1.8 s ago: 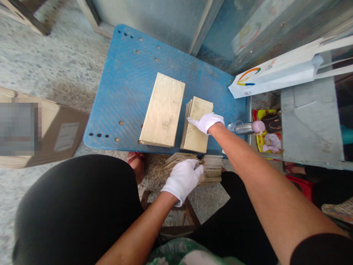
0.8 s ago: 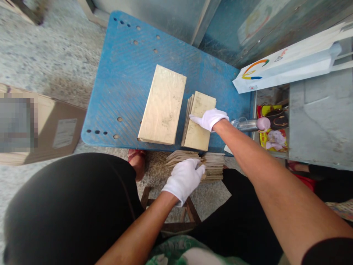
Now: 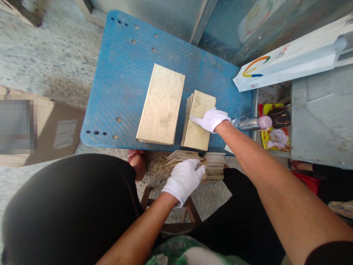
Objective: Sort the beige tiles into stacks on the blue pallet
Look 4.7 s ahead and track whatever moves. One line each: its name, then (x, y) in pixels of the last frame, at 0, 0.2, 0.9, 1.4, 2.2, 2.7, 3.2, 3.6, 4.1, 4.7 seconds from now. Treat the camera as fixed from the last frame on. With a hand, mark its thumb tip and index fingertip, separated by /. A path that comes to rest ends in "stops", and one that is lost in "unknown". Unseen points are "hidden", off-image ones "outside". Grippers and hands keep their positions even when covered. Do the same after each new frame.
left hand: (204, 167)/(202, 169) (204, 167)/(202, 170) (205, 168)/(203, 170) (206, 170)/(204, 173) (201, 146)/(191, 140) (200, 139)/(188, 123) (201, 142)/(189, 127) (201, 141)/(191, 132) stops
right hand: (190, 118)/(208, 113) (190, 118)/(211, 112) (193, 118)/(216, 106) (195, 119)/(215, 106) (208, 126)/(207, 124) (208, 121)/(207, 124) (209, 122)/(208, 124) (208, 116)/(208, 123) (211, 132)/(211, 138) (205, 156)/(208, 151)

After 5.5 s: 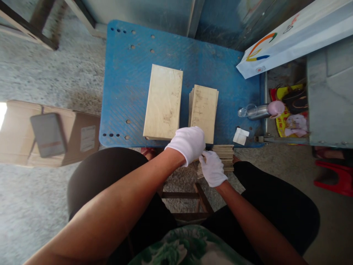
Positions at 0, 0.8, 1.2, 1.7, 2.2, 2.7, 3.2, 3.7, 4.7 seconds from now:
left hand: (203, 143)/(197, 138) (201, 144)/(196, 140) (203, 147)/(197, 141) (199, 147)/(197, 144) (202, 147)/(198, 146) (204, 149)/(197, 146) (203, 150)/(197, 147) (199, 156)/(199, 155) (202, 215)/(202, 199)

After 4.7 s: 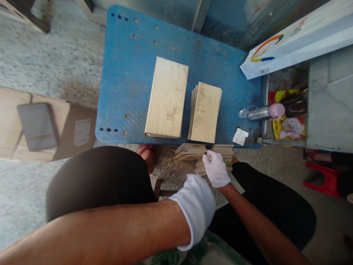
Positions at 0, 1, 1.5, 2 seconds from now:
left hand: (203, 214)/(204, 199) (195, 190)/(192, 185) (194, 181)/(192, 180) (191, 164)/(188, 162)

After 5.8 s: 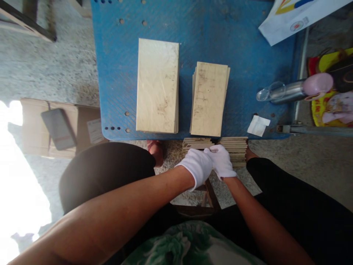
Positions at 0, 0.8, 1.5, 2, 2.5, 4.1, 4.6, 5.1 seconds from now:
narrow beige tile: (208, 152) (205, 155) (206, 160) (225, 139) (218, 111) (208, 103) (209, 102) (210, 100)
left hand: (204, 163)/(203, 161) (194, 156)/(191, 154) (206, 157)/(201, 146) (216, 134)/(211, 142) (218, 92)/(217, 101) (209, 96)/(197, 89) (211, 106)/(196, 95) (213, 108)/(203, 99)
right hand: (205, 149)/(208, 149) (203, 157)/(205, 154) (212, 156)/(214, 156) (286, 96)/(275, 96) (240, 95)/(229, 105) (222, 96)/(219, 100) unknown

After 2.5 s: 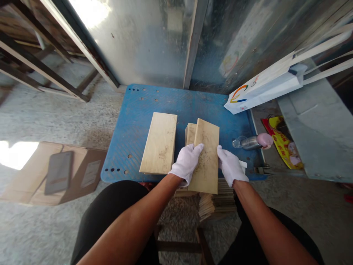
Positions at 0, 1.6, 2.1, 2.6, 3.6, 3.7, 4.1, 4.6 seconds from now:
narrow beige tile: (205, 157) (198, 150) stops
left hand: (202, 146)/(203, 150) (197, 146)/(189, 141) (199, 153)/(189, 144) (201, 155)/(194, 148) unknown
right hand: (217, 147)/(212, 152) (207, 146)/(206, 148) unknown

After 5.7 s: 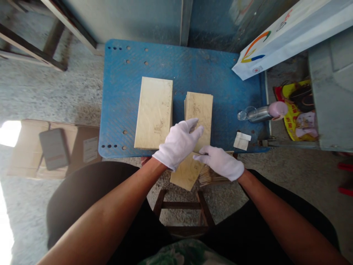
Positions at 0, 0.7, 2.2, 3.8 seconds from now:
narrow beige tile: (188, 171) (200, 152) (197, 128) (197, 125)
left hand: (202, 128)/(198, 120) (205, 126)/(203, 128) (197, 121)/(192, 117) (199, 125)/(185, 112)
right hand: (194, 157)/(199, 159) (224, 117)/(224, 130) (206, 111)/(204, 119) (204, 115)/(212, 110)

